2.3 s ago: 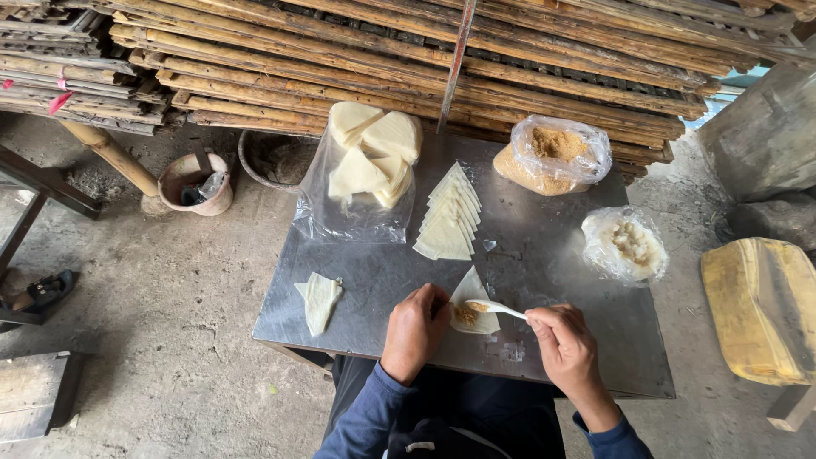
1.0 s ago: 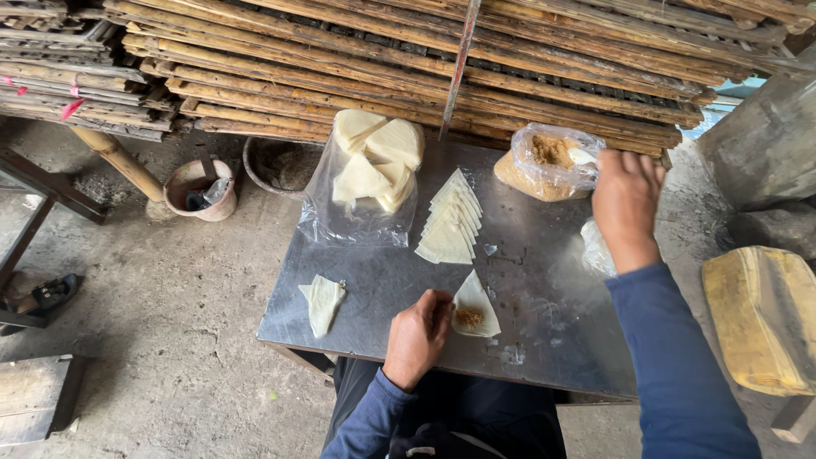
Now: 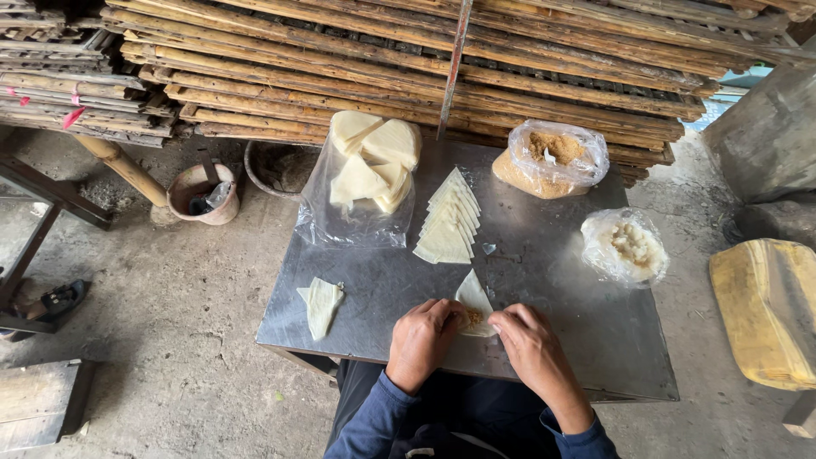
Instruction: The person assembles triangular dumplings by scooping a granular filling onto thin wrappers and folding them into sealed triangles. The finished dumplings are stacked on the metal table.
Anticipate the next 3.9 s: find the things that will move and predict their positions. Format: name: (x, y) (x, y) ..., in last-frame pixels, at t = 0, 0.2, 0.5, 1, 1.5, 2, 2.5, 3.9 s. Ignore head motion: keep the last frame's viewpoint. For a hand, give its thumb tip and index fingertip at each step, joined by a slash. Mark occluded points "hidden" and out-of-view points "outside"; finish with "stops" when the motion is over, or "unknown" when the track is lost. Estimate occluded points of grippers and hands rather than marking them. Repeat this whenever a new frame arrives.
thin triangular dough wrapper: (473, 310) (473, 308) (472, 306) (472, 305) (471, 302) (469, 301) (470, 301) (469, 293)
right hand: (496, 329)/(491, 319) (500, 333)/(499, 319) (498, 329)/(496, 319) (490, 319)/(484, 307) (476, 322)/(476, 310) (480, 331)/(474, 313) (478, 325)/(475, 310) (471, 315)/(474, 303)

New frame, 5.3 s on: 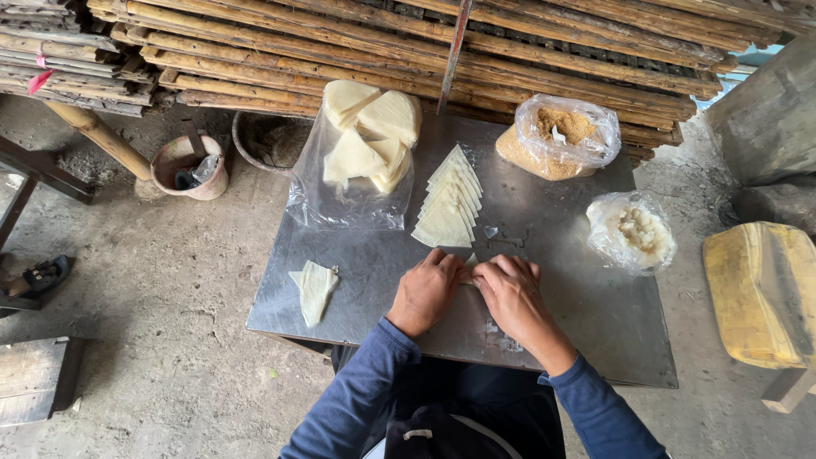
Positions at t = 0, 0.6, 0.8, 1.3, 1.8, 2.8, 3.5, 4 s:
thin triangular dough wrapper: (442, 224) (442, 224) (442, 224) (442, 224) (442, 224) (442, 224) (442, 224) (467, 214)
left hand: (462, 273)/(458, 267) (468, 273)/(462, 266) (470, 273)/(461, 266) (465, 286)/(460, 279) (453, 269)/(454, 256) (424, 231)/(415, 229) (428, 228)/(421, 217) (434, 227)/(432, 218)
right hand: (475, 282)/(473, 274) (480, 279)/(479, 271) (482, 282)/(480, 265) (477, 307)/(478, 284) (481, 287)/(488, 251) (467, 341)/(468, 336) (453, 275)/(453, 254) (473, 209)/(475, 206)

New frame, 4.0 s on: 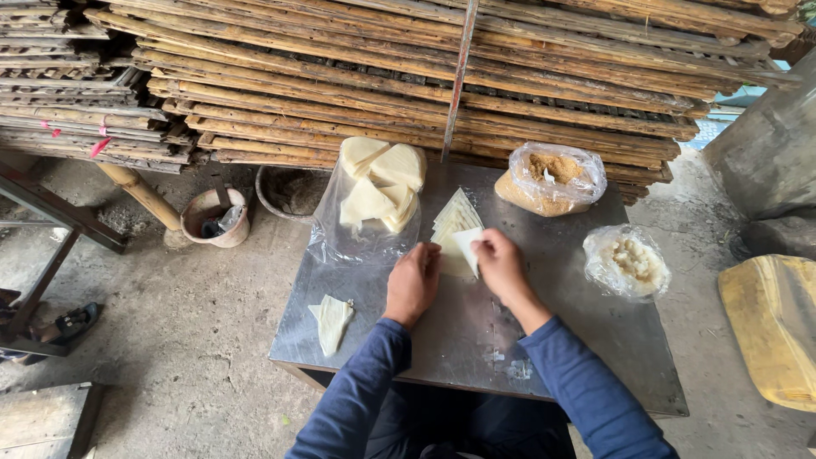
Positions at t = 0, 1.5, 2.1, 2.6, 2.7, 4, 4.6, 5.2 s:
white plastic spoon: (548, 176) (553, 181) (567, 176) (576, 180) (570, 179) (516, 299) (498, 322) (493, 324)
thin triangular dough wrapper: (468, 247) (479, 323) stops
left hand: (437, 259)/(435, 251) (455, 330)/(450, 320) (458, 329)/(453, 323) (457, 328)/(451, 321) stops
right hand: (473, 243)/(475, 240) (560, 180)/(560, 173) (574, 187)/(576, 181) (592, 186)/(588, 185) (588, 188)/(585, 186) (546, 310)/(540, 304) (527, 340)/(522, 330) (527, 346)/(515, 336)

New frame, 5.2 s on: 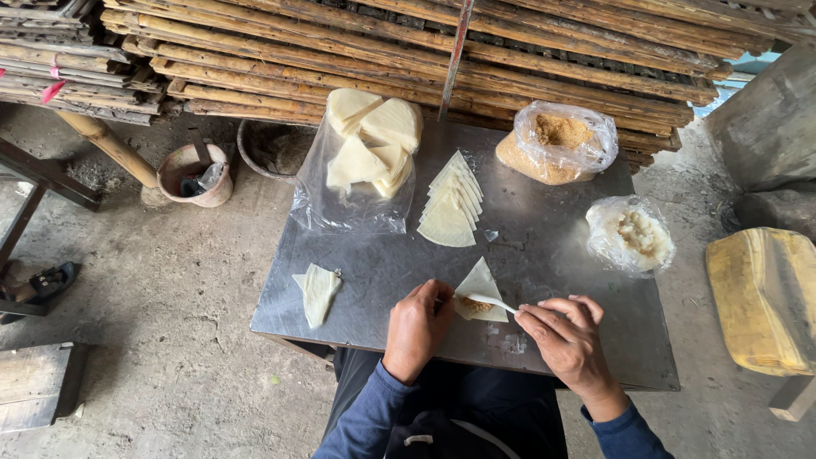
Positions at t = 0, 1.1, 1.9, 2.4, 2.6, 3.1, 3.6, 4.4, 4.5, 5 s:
white plastic spoon: (493, 302) (578, 144) stops
left hand: (449, 301)/(447, 292) (469, 302)/(464, 292) (475, 306)/(472, 293) (476, 311)/(475, 296) (475, 310)/(475, 296) (480, 324)/(478, 297) (473, 313)/(479, 293) (473, 290)/(473, 284) (474, 288)/(475, 283) (473, 284)/(467, 276)
right hand: (527, 324)/(516, 313) (571, 190)/(569, 162) (509, 320)/(504, 308) (500, 313)/(497, 301) (492, 313)/(491, 299) (489, 324)/(485, 307) (487, 318)/(486, 305) (493, 294)/(488, 289) (493, 292)/(488, 287) (493, 288)/(494, 283)

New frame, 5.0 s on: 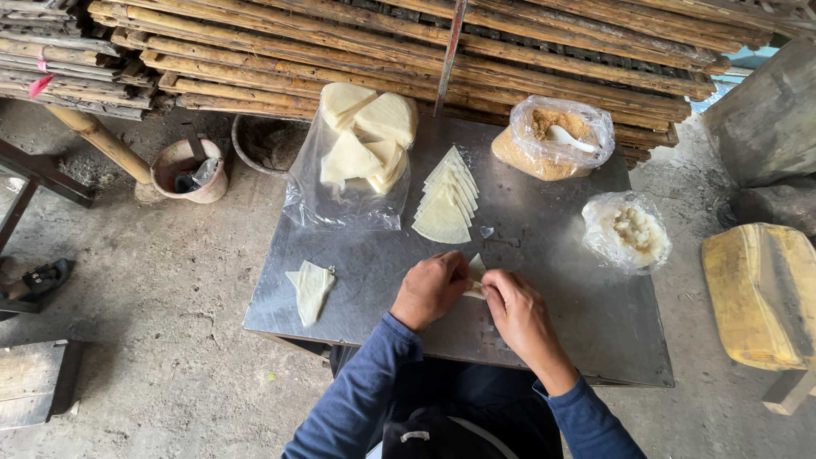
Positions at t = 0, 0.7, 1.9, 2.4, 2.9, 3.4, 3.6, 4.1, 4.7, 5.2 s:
thin triangular dough wrapper: (476, 280) (477, 277) (477, 273) (479, 270) (478, 270) (479, 270) (479, 267) (482, 267) (480, 266) (480, 261)
left hand: (467, 282)/(460, 273) (470, 290)/(469, 282) (470, 282)/(468, 275) (469, 276)/(465, 270) (466, 273)/(463, 267) (472, 277)/(475, 268) (472, 273)/(472, 272) (477, 263)/(465, 264) (472, 267)/(470, 261) (471, 255)/(478, 252)
right hand: (487, 286)/(488, 281) (482, 294)/(482, 287) (474, 290)/(476, 281) (478, 287)/(479, 282) (480, 283)/(480, 277) (484, 283)/(481, 269) (479, 282)/(481, 275) (484, 273)/(482, 262) (482, 272)/(482, 265) (488, 274)/(480, 253)

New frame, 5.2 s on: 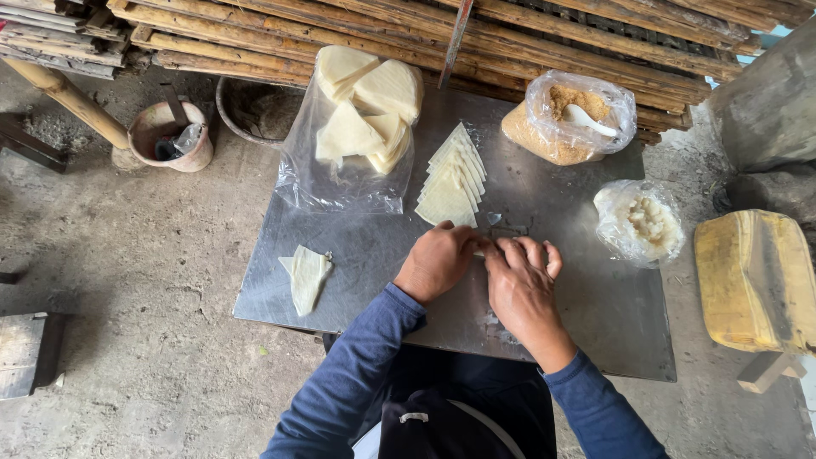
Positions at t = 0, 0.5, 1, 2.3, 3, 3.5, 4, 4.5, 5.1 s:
thin triangular dough wrapper: (482, 249) (480, 234) (482, 227) hidden hidden hidden hidden hidden hidden
thin triangular dough wrapper: (446, 203) (446, 203) (446, 203) (446, 203) (446, 203) (456, 193) (521, 192) (481, 252) (485, 266)
left hand: (473, 244)/(481, 240) (457, 218)/(460, 201) (453, 215)/(454, 203) (429, 207)/(422, 205) (432, 203)/(422, 203) (439, 203)/(432, 197) (450, 219)/(449, 211) (468, 257)/(458, 244) (465, 264)/(456, 259)
right hand: (491, 264)/(483, 241) (465, 251)/(489, 200) (493, 245)/(486, 221) (458, 333)/(457, 328) (469, 265)/(464, 244) (460, 204)/(463, 196) (524, 193)/(523, 187) (476, 287)/(473, 270) (592, 141)/(602, 121)

